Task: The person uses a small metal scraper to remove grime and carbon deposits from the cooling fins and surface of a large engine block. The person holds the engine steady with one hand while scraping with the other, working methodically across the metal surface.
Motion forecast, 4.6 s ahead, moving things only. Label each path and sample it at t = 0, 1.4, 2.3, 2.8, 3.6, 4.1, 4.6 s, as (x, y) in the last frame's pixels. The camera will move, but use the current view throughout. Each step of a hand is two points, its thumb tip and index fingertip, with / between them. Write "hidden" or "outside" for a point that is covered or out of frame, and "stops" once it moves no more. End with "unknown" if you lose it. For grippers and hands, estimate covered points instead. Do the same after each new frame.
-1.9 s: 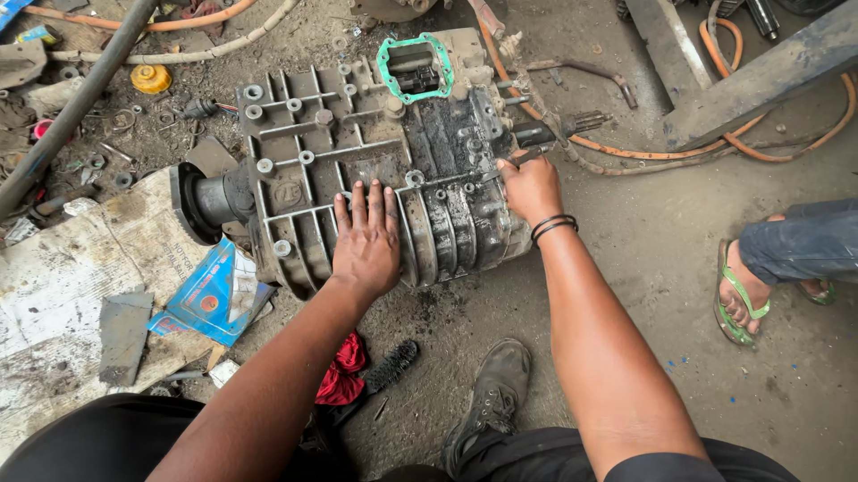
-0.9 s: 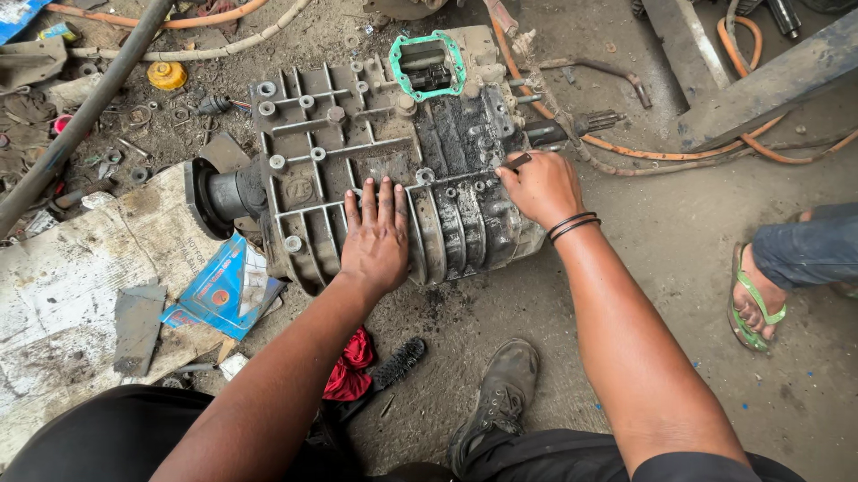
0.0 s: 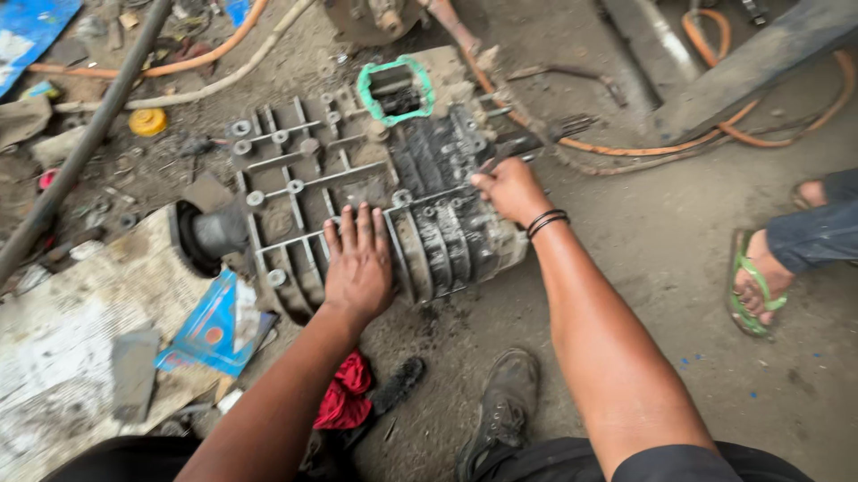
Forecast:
small flat metal scraper: (488, 169) (509, 181) (508, 181) (514, 176) (507, 177) (498, 173) (511, 168)
right hand: (474, 180)/(484, 193) (490, 191)/(500, 194) (489, 189)/(498, 189) (494, 185)/(505, 195) (491, 186)/(503, 187) (481, 185)/(490, 186) (493, 178)/(499, 191)

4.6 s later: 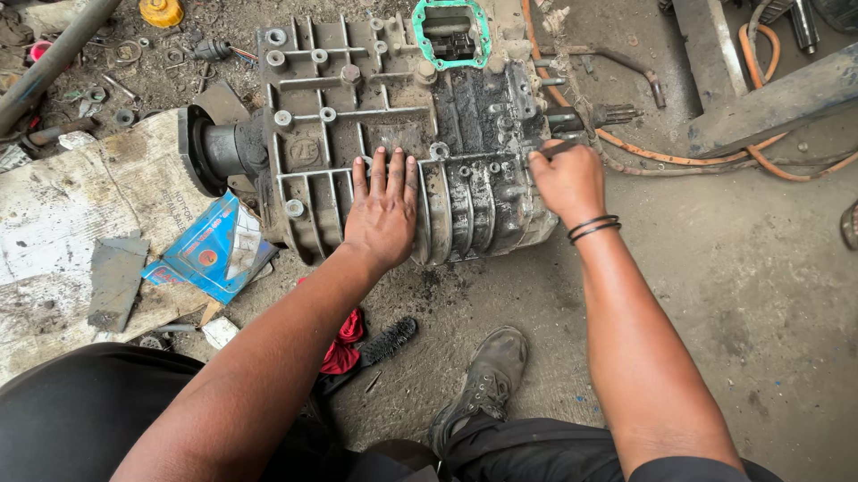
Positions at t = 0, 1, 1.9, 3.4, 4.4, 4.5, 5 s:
small flat metal scraper: (555, 149) (551, 155) (554, 149) (552, 168) (555, 164) (549, 166) (562, 175)
right hand: (534, 155)/(536, 170) (537, 158)/(541, 164) (531, 154)/(540, 156) (530, 161)/(543, 172) (534, 162)/(542, 170) (529, 163)/(540, 165) (536, 166)/(556, 177)

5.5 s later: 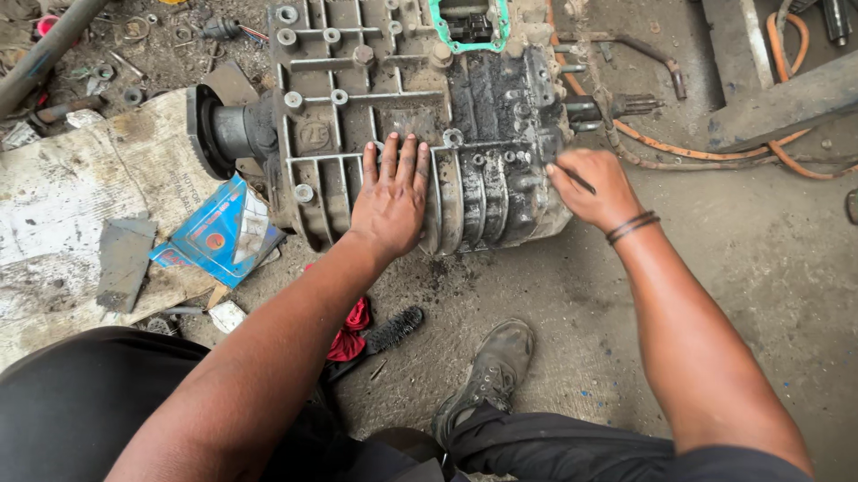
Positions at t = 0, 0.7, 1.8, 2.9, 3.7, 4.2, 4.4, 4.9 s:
small flat metal scraper: (575, 178) (569, 164) (577, 155) (568, 164) (551, 169) (557, 167) (550, 170) (568, 159)
left hand: (413, 202)/(419, 143) (416, 221)/(418, 143) (417, 227)/(418, 146) stops
right hand: (549, 167)/(567, 176) (550, 157)/(562, 162) (554, 146)/(569, 154) (543, 159)/(545, 169) (529, 157)/(537, 167) (524, 166)/(526, 174) (519, 167)/(519, 175) (540, 154)/(541, 162)

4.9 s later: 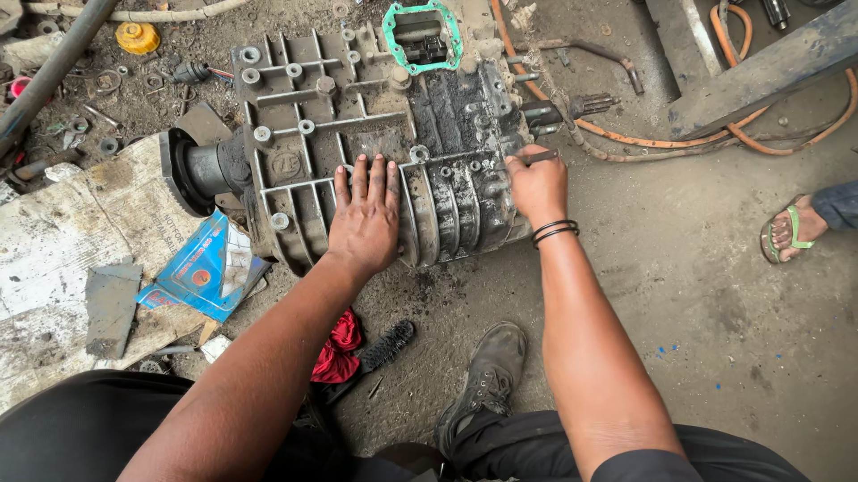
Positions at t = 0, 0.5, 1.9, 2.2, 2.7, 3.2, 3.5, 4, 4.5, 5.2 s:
small flat metal scraper: (535, 158) (510, 174) (492, 208) (493, 215) (510, 196) (510, 202) (506, 206) (502, 182) (540, 155) (525, 154)
left hand: (399, 246)/(387, 162) (396, 234)/(389, 158) (388, 228)/(388, 161) (394, 237)/(387, 160) (390, 227)/(388, 158) (388, 225)/(388, 159) (391, 231)/(387, 160) (401, 243)/(390, 161) stops
right hand: (508, 156)/(510, 164) (488, 176)/(494, 176) (495, 195)/(498, 198) (487, 201)/(494, 201) (494, 185)/(506, 189) (494, 187)/(505, 198) (490, 191)/(503, 201) (486, 177)/(498, 186) (514, 159)/(522, 152) (531, 139)/(541, 150)

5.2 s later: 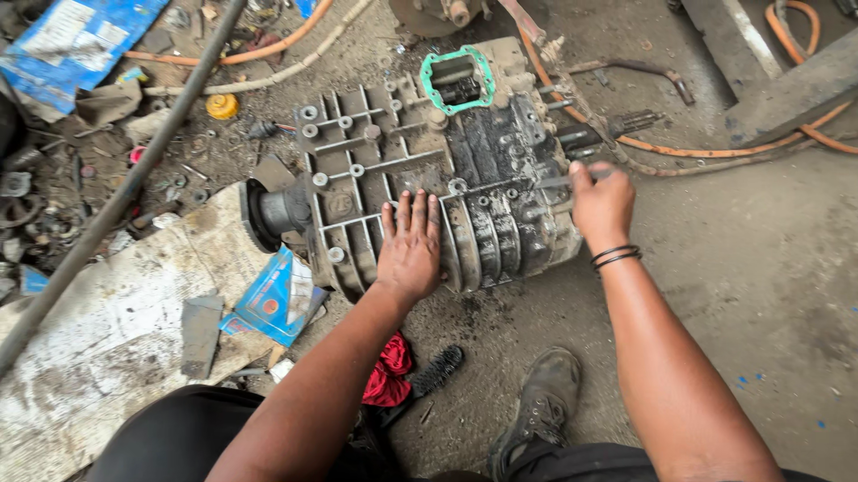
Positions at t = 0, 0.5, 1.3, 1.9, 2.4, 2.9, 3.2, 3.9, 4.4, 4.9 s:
small flat metal scraper: (570, 179) (550, 183) (574, 163) (554, 189) (561, 179) (565, 195) (562, 198) (560, 173) (569, 184) (563, 185)
right hand: (574, 165)/(587, 174) (559, 170)/(569, 181) (560, 155)/(561, 172) (564, 179)/(566, 197) (553, 166)/(546, 183) (560, 184)/(560, 199) (559, 185)/(549, 203) (561, 163)/(555, 182) (551, 178)/(547, 189) (544, 178)/(559, 192)

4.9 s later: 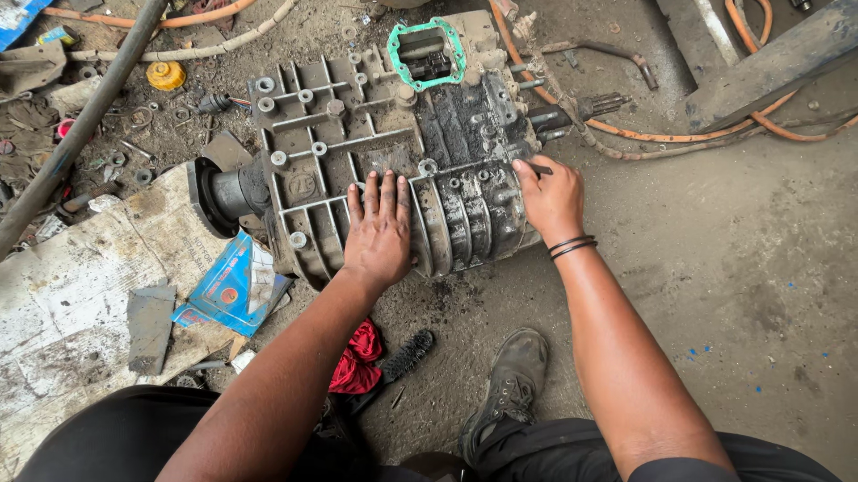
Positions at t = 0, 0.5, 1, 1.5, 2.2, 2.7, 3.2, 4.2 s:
small flat metal scraper: (534, 167) (527, 169) (516, 172) (527, 172) (510, 179) (506, 159) (506, 145) (545, 149)
right hand: (515, 161)/(529, 175) (528, 162)/(529, 181) (509, 166)/(509, 181) (529, 161)/(520, 180) (517, 178)/(508, 192) (510, 149)/(515, 168) (492, 142)/(499, 157) (526, 136)/(520, 157)

